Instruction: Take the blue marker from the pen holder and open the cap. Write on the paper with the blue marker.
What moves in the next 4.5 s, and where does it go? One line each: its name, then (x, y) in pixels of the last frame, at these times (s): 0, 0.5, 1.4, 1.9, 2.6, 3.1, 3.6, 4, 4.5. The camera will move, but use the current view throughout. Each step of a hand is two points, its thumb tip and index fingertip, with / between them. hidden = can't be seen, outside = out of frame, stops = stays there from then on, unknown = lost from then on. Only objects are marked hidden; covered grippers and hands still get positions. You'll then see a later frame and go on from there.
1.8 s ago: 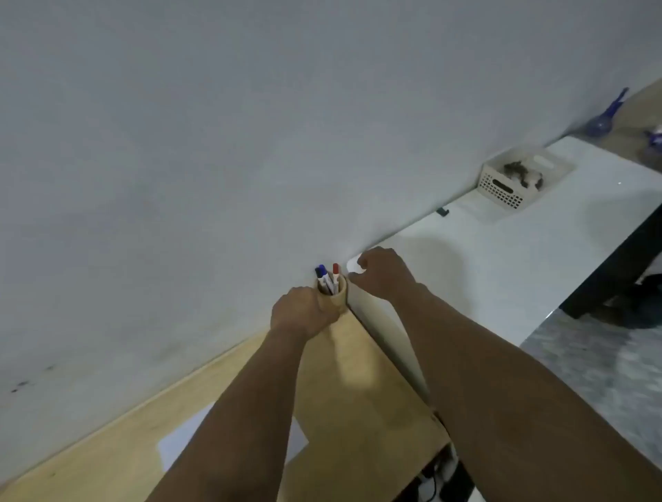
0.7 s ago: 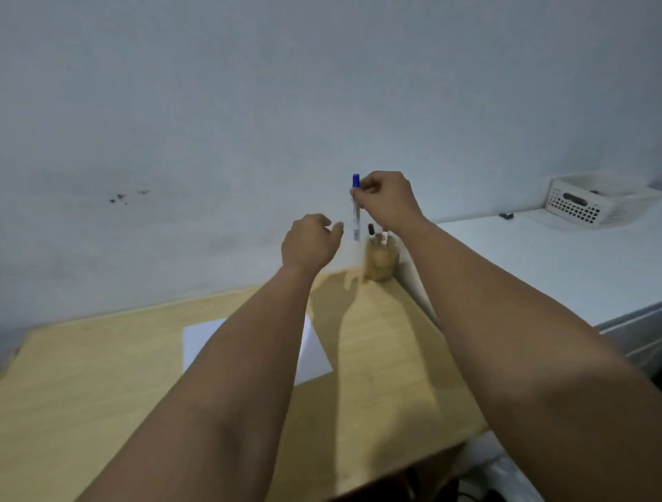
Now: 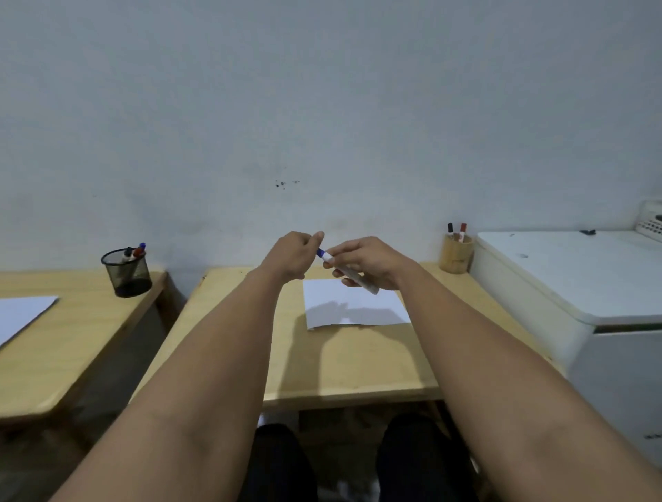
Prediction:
blue marker: (348, 272) (368, 270) (357, 281) (331, 259) (328, 267) (329, 272) (323, 269) (320, 269) (328, 265)
blue marker cap: (320, 253) (307, 268) (291, 287) stops
left hand: (321, 232)/(311, 262) (296, 266)/(285, 278) (330, 318)/(318, 312) (319, 318)/(320, 314) (321, 322)/(300, 299) (321, 324)/(291, 296) stops
right hand: (332, 265)/(327, 263) (364, 260)/(360, 254) (340, 273)/(339, 279) (318, 259)/(315, 265) (314, 267)/(312, 270) (312, 266)/(315, 279) (302, 263)/(305, 273) (299, 265)/(303, 274) (307, 263)/(313, 272)

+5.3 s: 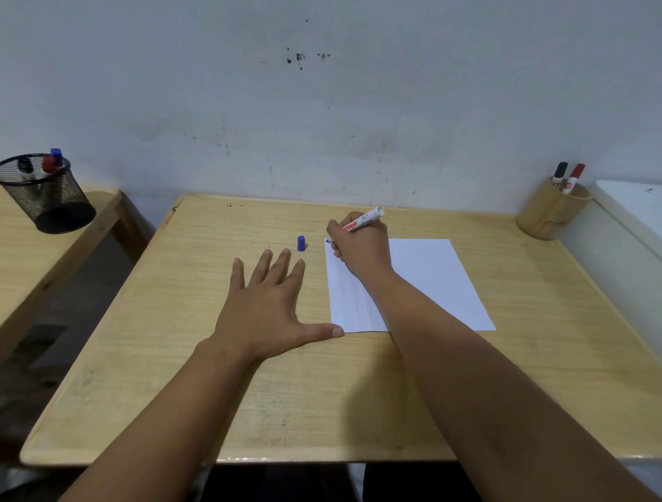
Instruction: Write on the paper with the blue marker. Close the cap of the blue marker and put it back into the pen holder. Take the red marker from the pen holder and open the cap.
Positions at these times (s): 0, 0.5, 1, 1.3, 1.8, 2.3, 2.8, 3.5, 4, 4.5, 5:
blue marker: (357, 224) (356, 223) (369, 219) (393, 200) (393, 230) (424, 227) (488, 224) (596, 177) (575, 184) stops
blue marker cap: (301, 243) (301, 243) (301, 243) (301, 243) (327, 222) (386, 202) (472, 209) (606, 156) (583, 169) stops
red marker: (571, 183) (571, 183) (571, 183) (571, 183) (571, 183) (571, 183) (571, 183) (575, 185) (578, 186) (626, 149) (454, 233)
red marker cap: (577, 171) (577, 171) (577, 171) (577, 171) (577, 171) (577, 171) (577, 171) (581, 170) (585, 169) (656, 95) (416, 192)
left hand: (341, 326)/(301, 257) (341, 325)/(302, 258) (341, 327)/(302, 259) (313, 248)/(298, 218) (323, 211)/(332, 212) (384, 190)/(388, 193) (477, 191)/(481, 200) (584, 220)/(552, 182) (580, 217)/(556, 183) (559, 160)/(543, 159) (418, 162)/(409, 199)
right hand: (333, 227)/(339, 241) (330, 226)/(336, 241) (336, 210)/(348, 227) (352, 194)/(366, 209) (390, 233)/(388, 217) (420, 236)/(413, 221) (477, 229)/(476, 216) (597, 156)/(606, 167) (579, 176)/(583, 184) (644, 103)/(648, 99) (427, 205)/(421, 219)

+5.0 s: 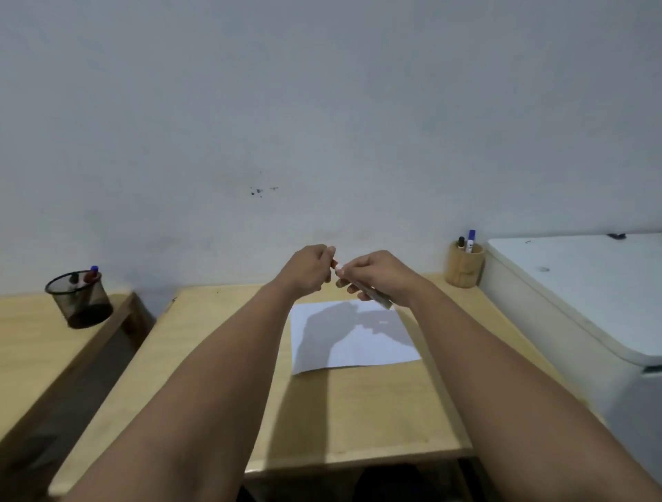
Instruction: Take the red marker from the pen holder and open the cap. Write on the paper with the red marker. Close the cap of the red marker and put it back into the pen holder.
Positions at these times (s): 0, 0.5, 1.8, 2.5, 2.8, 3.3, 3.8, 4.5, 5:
red marker: (362, 287) (340, 271) (315, 284) (314, 294) (312, 294) (316, 293) (317, 279) (312, 290) (344, 286)
red marker cap: (333, 264) hidden (271, 311) (271, 311) (271, 311) (271, 311) (271, 311) (286, 274) (327, 270)
left hand: (330, 245)/(330, 268) (265, 283)/(255, 292) (300, 368)/(279, 325) (298, 359)/(276, 324) (298, 361)/(276, 324) (298, 360)/(276, 323) (272, 311)/(272, 301) (281, 269)/(286, 267) (327, 270)/(328, 269)
right hand: (339, 271)/(340, 281) (339, 271)/(337, 267) (293, 276)/(298, 292) (298, 300)/(303, 309) (295, 300)/(299, 309) (300, 297)/(304, 307) (292, 284)/(302, 290) (311, 295)/(310, 285) (342, 292)/(341, 283)

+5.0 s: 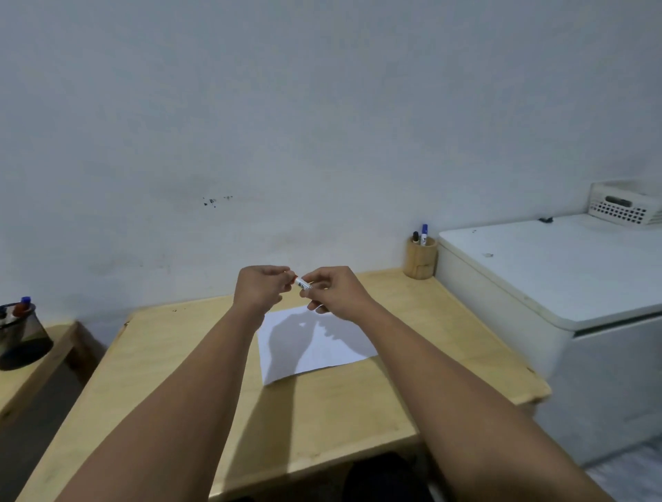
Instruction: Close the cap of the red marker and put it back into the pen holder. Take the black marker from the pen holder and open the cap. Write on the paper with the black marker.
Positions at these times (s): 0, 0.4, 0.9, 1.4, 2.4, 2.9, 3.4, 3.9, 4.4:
red marker: (309, 289) (410, 249) (430, 228) (429, 231) (429, 238) stops
red marker cap: (291, 274) (403, 224) (435, 209) (433, 215) (429, 229) stops
black marker: (416, 242) (416, 242) (416, 242) (417, 239) (282, 305) (281, 292) (316, 294) (323, 278) (282, 295)
black marker cap: (416, 236) (416, 236) (416, 236) (415, 233) (252, 286) (260, 287) (250, 307) (241, 326) (241, 326)
left hand: (291, 275)/(293, 273) (376, 254)/(369, 247) (429, 258)/(403, 242) (427, 258)/(412, 244) (246, 266)/(250, 296) (250, 271)/(252, 301) (248, 313)/(236, 322) (256, 322)/(235, 315) (274, 366)/(238, 331)
right hand: (308, 295)/(306, 286) (405, 246)/(406, 239) (427, 225)/(433, 219) (416, 236)/(415, 240) (259, 294)/(256, 298) (271, 293)/(268, 296) (313, 279)/(308, 274) (311, 266)/(299, 278) (260, 289)/(267, 304)

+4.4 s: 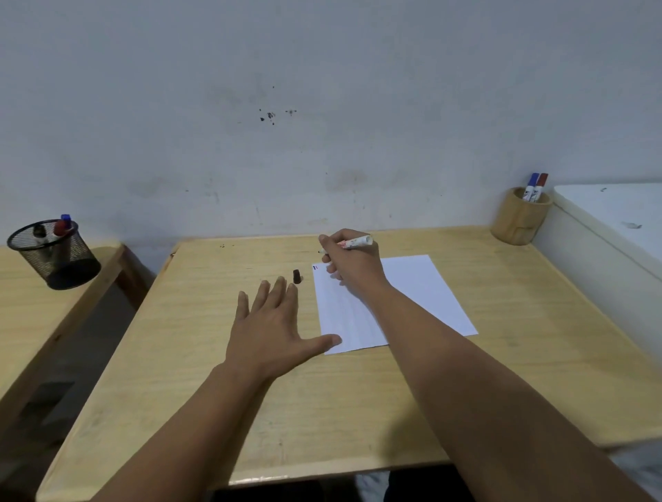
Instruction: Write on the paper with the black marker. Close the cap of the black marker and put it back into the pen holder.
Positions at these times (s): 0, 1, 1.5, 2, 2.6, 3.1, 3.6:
black marker: (348, 245) (344, 250) (350, 244) (338, 235) (355, 245) (391, 248) (561, 158)
black marker cap: (297, 276) (297, 276) (297, 276) (295, 267) (323, 222) (375, 234) (578, 128)
left hand: (337, 332)/(292, 281) (337, 335)/(290, 283) (329, 310)/(296, 285) (289, 265)/(294, 260) (317, 214)/(322, 216) (367, 229)/(377, 235) (507, 201)/(482, 185)
right hand: (321, 235)/(328, 254) (326, 256)/(331, 270) (323, 244)/(334, 259) (353, 230)/(337, 215) (359, 250)/(351, 240) (387, 249)/(383, 242) (568, 148)/(570, 143)

